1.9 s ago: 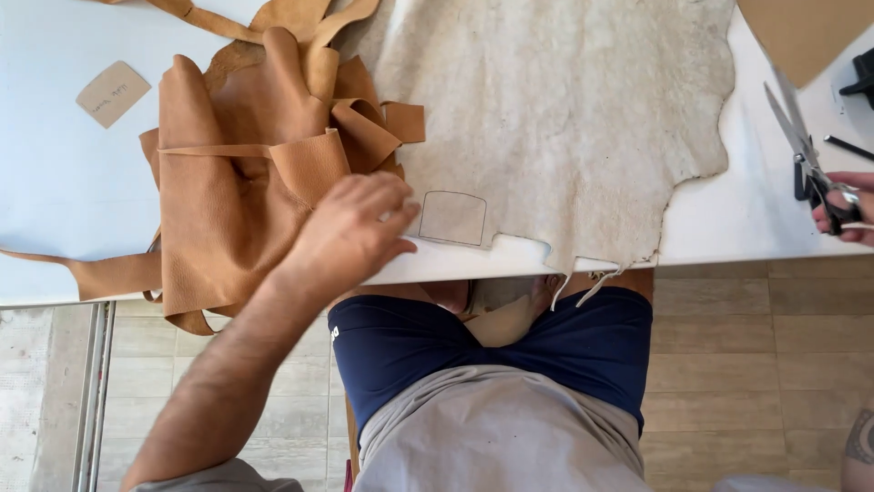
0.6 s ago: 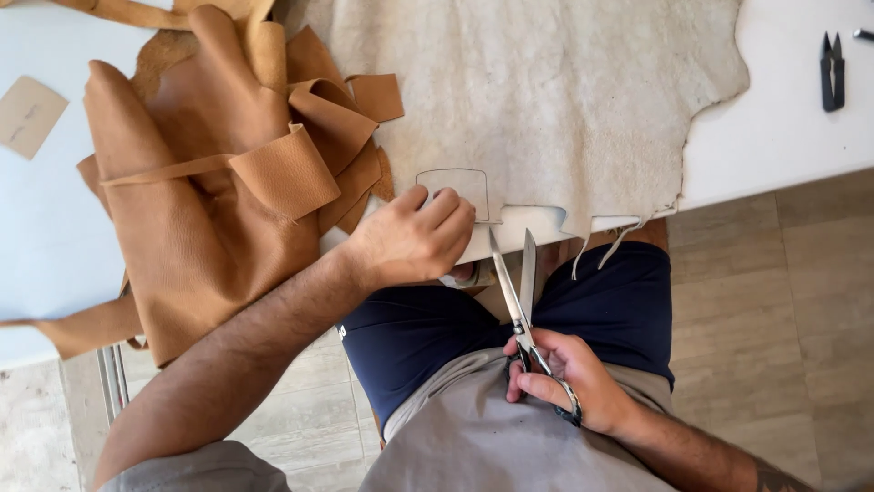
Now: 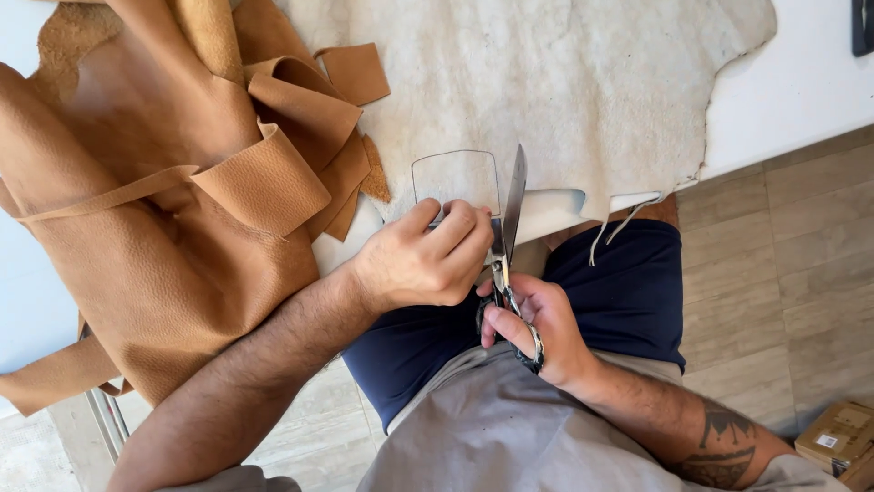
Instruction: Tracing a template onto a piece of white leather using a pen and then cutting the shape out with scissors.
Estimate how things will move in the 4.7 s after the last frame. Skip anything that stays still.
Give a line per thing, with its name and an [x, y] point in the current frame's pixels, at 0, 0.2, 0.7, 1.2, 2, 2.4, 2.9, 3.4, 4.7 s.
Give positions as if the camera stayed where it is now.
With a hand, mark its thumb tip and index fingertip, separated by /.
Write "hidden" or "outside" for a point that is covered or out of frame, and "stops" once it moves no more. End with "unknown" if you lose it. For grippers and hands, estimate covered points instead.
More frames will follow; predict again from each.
large metal scissors: [501, 271] [499, 268] [498, 264] [498, 264] [497, 265] [498, 265] [504, 251] [503, 246] [504, 224]
large white leather hide: [546, 75] [544, 81] [545, 87] [545, 92] [543, 94] [544, 94] [546, 91] [547, 90] [547, 76]
right hand: [487, 313]/[478, 302] [485, 311]/[478, 298] [483, 307]/[476, 295] [483, 307]/[479, 299] [486, 313]/[483, 308] [487, 315]/[483, 312] [491, 300]/[483, 290] [491, 292]/[482, 286] [495, 270]/[489, 272]

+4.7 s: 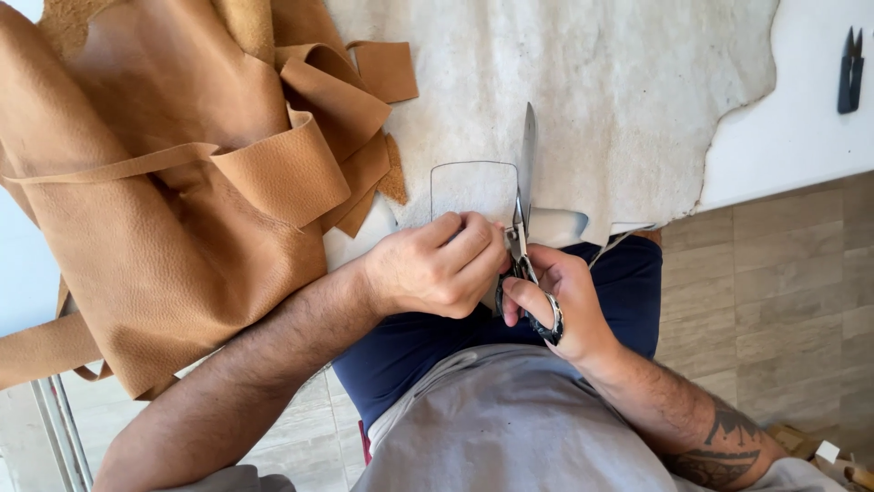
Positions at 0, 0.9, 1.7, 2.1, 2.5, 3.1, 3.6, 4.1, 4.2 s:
large metal scissors: [519, 235] [521, 241] [530, 235] [526, 228] [528, 225] [546, 223] [571, 211] [585, 199] [588, 198]
large white leather hide: [567, 96] [575, 92] [601, 66] [598, 67] [595, 67] [589, 68] [577, 55] [551, 38] [549, 36]
left hand: [496, 252]/[495, 236] [500, 254]/[496, 239] [479, 194]/[473, 195] [509, 176]/[485, 180] [505, 178]/[487, 182] [490, 175]/[467, 168] [491, 185]/[447, 152] stops
right hand: [505, 279]/[499, 280] [514, 290]/[504, 283] [528, 294]/[512, 287] [516, 282]/[503, 269] [517, 272]/[504, 263] [552, 268]/[544, 261] [591, 248]/[586, 246] [618, 226]/[609, 224] [620, 225]/[613, 222]

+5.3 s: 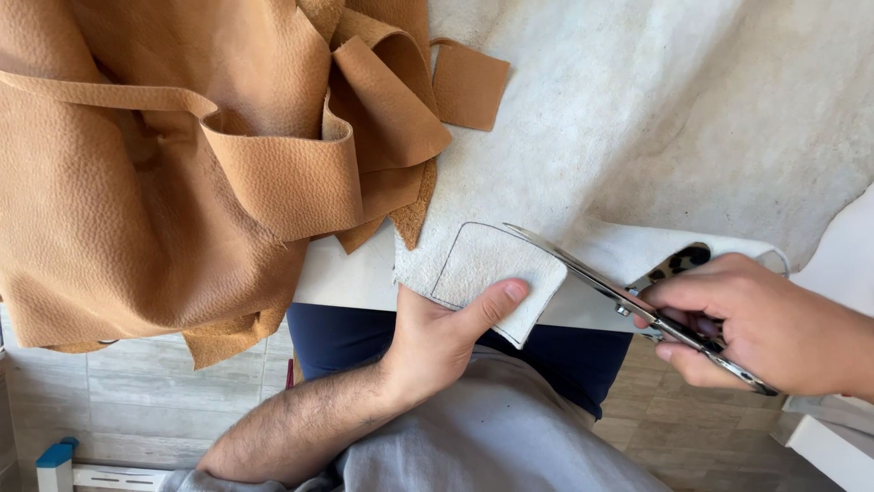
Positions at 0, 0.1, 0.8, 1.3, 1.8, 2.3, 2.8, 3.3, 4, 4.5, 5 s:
large metal scissors: [631, 303] [629, 305] [621, 297] [626, 298] [616, 293] [608, 285] [614, 288] [607, 285] [602, 275] [601, 270] [591, 259]
large white leather hide: [653, 123] [649, 120] [633, 114] [629, 112] [627, 109] [611, 108] [611, 108] [608, 103] [589, 88] [597, 78] [592, 73]
left hand: [520, 284]/[507, 241] [521, 288]/[508, 243] [519, 290]/[494, 240] [517, 294]/[488, 232] [514, 301]/[497, 250] [512, 304]/[497, 261] [513, 308]/[497, 262] [513, 313]/[497, 263] [507, 311]/[494, 252] [513, 312]/[498, 261] [512, 313]/[505, 263]
right hand: [660, 354]/[644, 336] [658, 359]/[638, 337] [649, 346]/[638, 327] [664, 338]/[661, 335] [654, 349]/[659, 333] [650, 329]/[646, 316] [659, 329]/[649, 318] [655, 333]/[652, 313] [657, 309]/[646, 294] [662, 303]/[644, 290] [643, 285]/[636, 283]

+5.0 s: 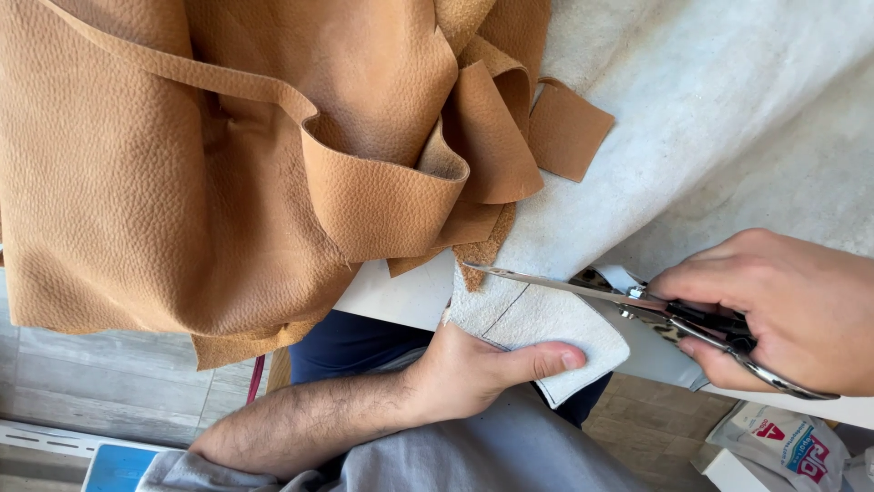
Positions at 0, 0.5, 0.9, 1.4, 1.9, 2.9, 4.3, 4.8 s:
large metal scissors: [634, 303] [640, 296] [712, 343] outside [474, 422] [456, 366] [454, 365] [453, 356]
large white leather hide: [710, 137] [709, 138] [739, 189] [733, 288] [708, 357] [710, 357] [696, 359] [689, 352]
left hand: [575, 355]/[568, 301] [577, 356]/[564, 314] [577, 356]/[560, 311] [478, 293]/[475, 336] [514, 312]/[492, 340] [518, 325]/[492, 352] [515, 324]/[491, 347] [509, 314]/[484, 336]
right hand: [684, 339]/[677, 336] [704, 325]/[669, 321] [774, 416]/[725, 367] outside [448, 473]/[434, 449] [421, 395]/[415, 373] [419, 397]/[416, 384] [416, 390]/[415, 377]

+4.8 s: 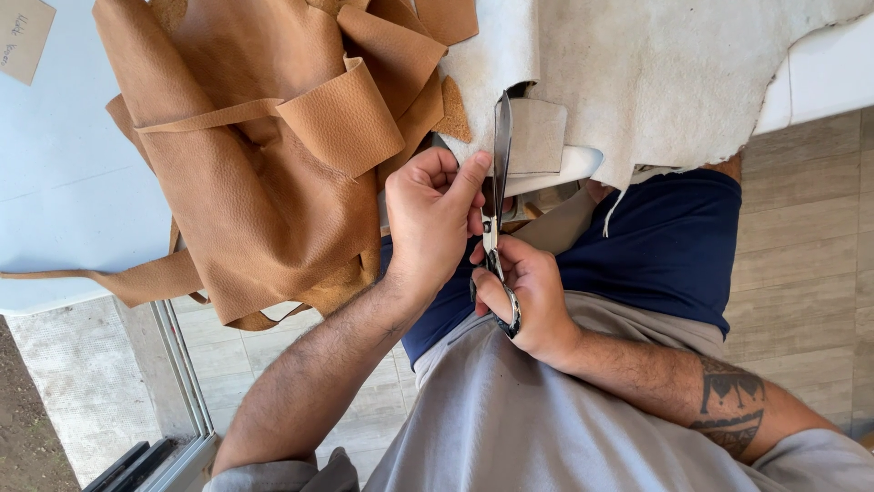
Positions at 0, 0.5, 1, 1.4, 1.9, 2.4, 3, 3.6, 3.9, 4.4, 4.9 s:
large metal scissors: [490, 232] [489, 230] [490, 234] [492, 212] [492, 209] [494, 213] [495, 205] [494, 187] [491, 190] [552, 291] [673, 107]
large white leather hide: [642, 74] [641, 76] [640, 75] [642, 75] [642, 79] [643, 79] [641, 79] [641, 82] [640, 83] [653, 44] outside
small white leather piece: hidden hidden hidden hidden hidden hidden hidden hidden hidden [509, 127] [527, 138]
left hand: [483, 155]/[479, 185] [482, 155]/[478, 185] [481, 154]/[478, 184] [480, 155]/[475, 187] [480, 156]/[475, 188] [479, 157]/[476, 190] [475, 158]/[470, 189] [473, 158]/[468, 191] [472, 160]/[467, 193] [464, 153]/[454, 180] [506, 142]/[491, 138]
right hand: [478, 274]/[471, 265] [477, 277]/[472, 268] [474, 278]/[469, 266] [476, 258]/[471, 242] [479, 254]/[475, 244] [483, 258]/[478, 249] [481, 251]/[473, 238] [480, 235]/[474, 226] [479, 237]/[473, 230] [559, 337]/[554, 329] [724, 140]/[708, 128]

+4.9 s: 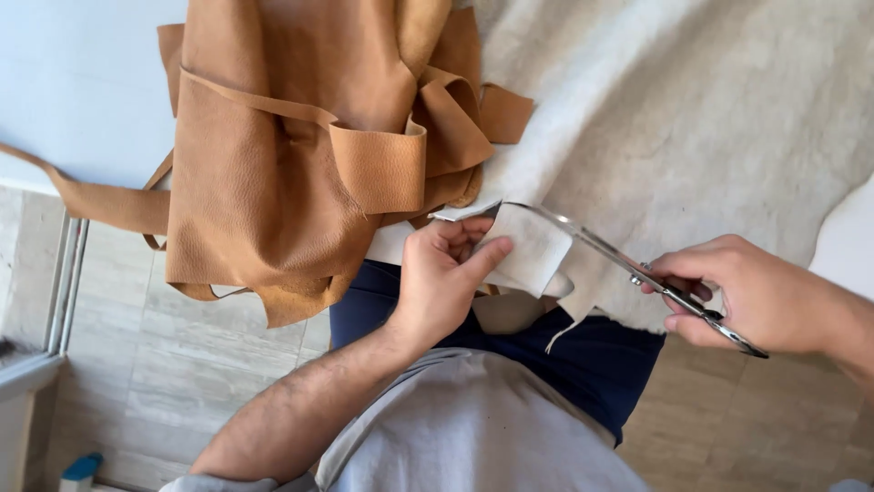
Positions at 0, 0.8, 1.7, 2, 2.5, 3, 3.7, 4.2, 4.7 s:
large metal scissors: [642, 275] [568, 225] [599, 243] [660, 292] [658, 283] [730, 293] [705, 340] [657, 398] [596, 408]
large white leather hide: [669, 144] [665, 108] [677, 104] [702, 106] stops
small white leather piece: [527, 250] [513, 253] [509, 268] [516, 281] [595, 360] [655, 453] [588, 384] [577, 468] [594, 488]
left hand: [508, 242]/[496, 229] [500, 251]/[470, 267] [494, 260]/[478, 268] [493, 293]/[472, 294] [557, 346]/[539, 262] [646, 456]/[639, 424] [602, 441]/[550, 353] [605, 452]/[616, 382] [621, 460]/[637, 415]
right hand: [667, 320]/[659, 304] [603, 251]/[602, 240] [644, 283]/[623, 264] [668, 361]/[630, 313] [622, 364]/[618, 299] [674, 378]/[663, 317] [624, 383]/[636, 330] [604, 461]/[604, 392] [570, 457]/[573, 423]

